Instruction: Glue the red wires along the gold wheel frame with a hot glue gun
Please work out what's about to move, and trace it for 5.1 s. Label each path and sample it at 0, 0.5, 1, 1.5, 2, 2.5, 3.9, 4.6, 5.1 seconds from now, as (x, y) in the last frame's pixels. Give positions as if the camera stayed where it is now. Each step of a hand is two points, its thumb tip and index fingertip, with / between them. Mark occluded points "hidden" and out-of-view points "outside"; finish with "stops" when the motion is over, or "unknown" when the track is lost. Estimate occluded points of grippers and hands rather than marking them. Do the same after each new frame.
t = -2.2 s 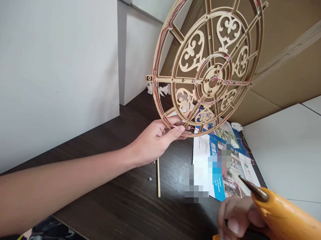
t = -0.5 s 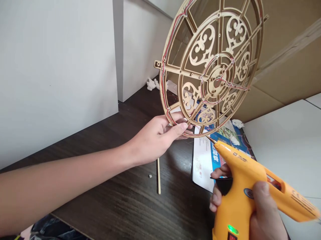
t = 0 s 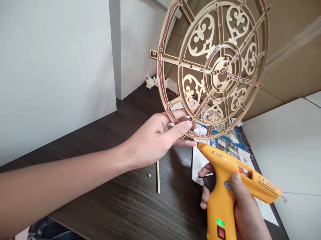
gold wheel frame with red wires: (222, 74) (227, 74) (226, 74) (224, 75) (223, 78) (220, 79) (217, 83) (219, 87) (224, 86)
orange hot glue gun: (228, 180) (224, 175) (227, 182) (236, 197) (255, 213) (265, 208) (261, 204) (261, 220) (256, 213)
left hand: (202, 129)/(211, 124) (205, 133)/(215, 127) (207, 129)/(216, 128) (207, 125)/(215, 127) (204, 128)/(212, 127) (204, 127)/(208, 128) (204, 128)/(211, 122) (198, 120)/(196, 132) (208, 125)/(214, 134)
right hand: (229, 175)/(203, 171) (225, 170)/(203, 167) (232, 177)/(201, 175) (241, 188)/(207, 185) (279, 212)/(222, 196) (298, 208)/(231, 185) (290, 212)/(231, 177) (289, 226)/(227, 194) (285, 218)/(223, 188)

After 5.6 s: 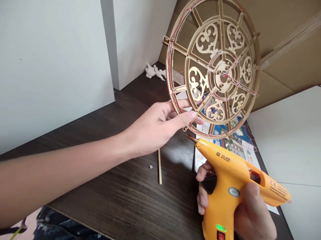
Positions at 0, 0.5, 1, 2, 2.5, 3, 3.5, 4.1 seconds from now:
gold wheel frame with red wires: (223, 76) (221, 76) (217, 81) (215, 81) (216, 77) (217, 76) (217, 77) (231, 81)
orange hot glue gun: (232, 181) (235, 184) (240, 188) (246, 185) (243, 184) (241, 185) (239, 184) (245, 185)
left hand: (201, 117)/(214, 121) (202, 118)/(216, 123) (204, 117)/(213, 121) (208, 113)/(206, 124) (209, 113)/(209, 119) (202, 119)/(212, 119) (205, 114)/(210, 120) (203, 111)/(203, 126)
right hand: (250, 181)/(208, 168) (255, 184)/(208, 170) (268, 192)/(215, 174) (294, 196)/(219, 171) (286, 194)/(217, 171) (280, 194)/(215, 173) (270, 187)/(214, 170) (284, 191)/(221, 171)

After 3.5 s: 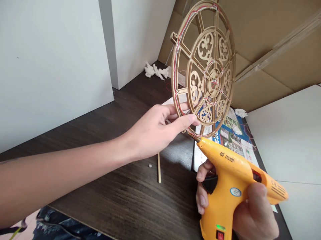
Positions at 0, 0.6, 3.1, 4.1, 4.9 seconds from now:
gold wheel frame with red wires: (213, 81) (225, 86) (207, 81) (225, 90) (218, 90)
orange hot glue gun: (233, 182) (238, 183) (217, 163) stops
left hand: (202, 116)/(206, 121) (199, 114)/(199, 128) (187, 107)/(188, 109) (194, 128)/(202, 115) (197, 127)/(198, 121)
right hand: (260, 185)/(209, 169) (272, 188)/(216, 171) unknown

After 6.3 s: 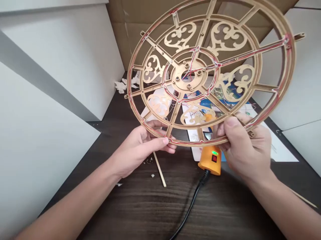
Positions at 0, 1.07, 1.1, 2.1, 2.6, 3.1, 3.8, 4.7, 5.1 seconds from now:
gold wheel frame with red wires: (189, 77) (184, 77) (184, 78) (185, 77) (185, 74) (185, 76) (185, 74) (188, 75) (193, 70)
left hand: (174, 139)/(173, 134) (167, 140)/(157, 131) (168, 140)/(157, 131) (167, 138)/(163, 129) (166, 137)/(158, 128) (165, 140)/(161, 128) (165, 138)/(159, 127) (166, 128)/(159, 121) (166, 126)/(157, 121)
right hand: (224, 121)/(219, 137) (216, 125)/(214, 139) (215, 125)/(213, 139) (217, 126)/(212, 138) (211, 130)/(223, 146) (211, 129)/(212, 140) (211, 129)/(221, 146) (208, 125)/(210, 137) (206, 132)/(210, 144)

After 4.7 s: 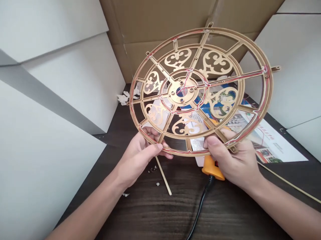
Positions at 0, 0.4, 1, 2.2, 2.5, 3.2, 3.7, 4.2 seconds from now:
gold wheel frame with red wires: (183, 91) (187, 88) (186, 87) (135, 89) (134, 84) (140, 81) (140, 87) (132, 88)
orange hot glue gun: (213, 163) (213, 163) (213, 163) (213, 163) (219, 138) (269, 107) (252, 130) (220, 147)
left hand: (166, 143)/(159, 135) (165, 142)/(157, 136) (157, 145)/(160, 134) (166, 135)/(165, 133) (160, 133)/(160, 122) (146, 124)/(149, 120) (152, 129)/(161, 136) (154, 129)/(156, 124)
right hand: (206, 139)/(209, 150) (203, 147)/(208, 160) (207, 138)/(213, 152) (202, 151)/(233, 168) (206, 149)/(227, 155) (233, 119)/(225, 120) (215, 156)/(205, 131) (201, 159)/(196, 157)

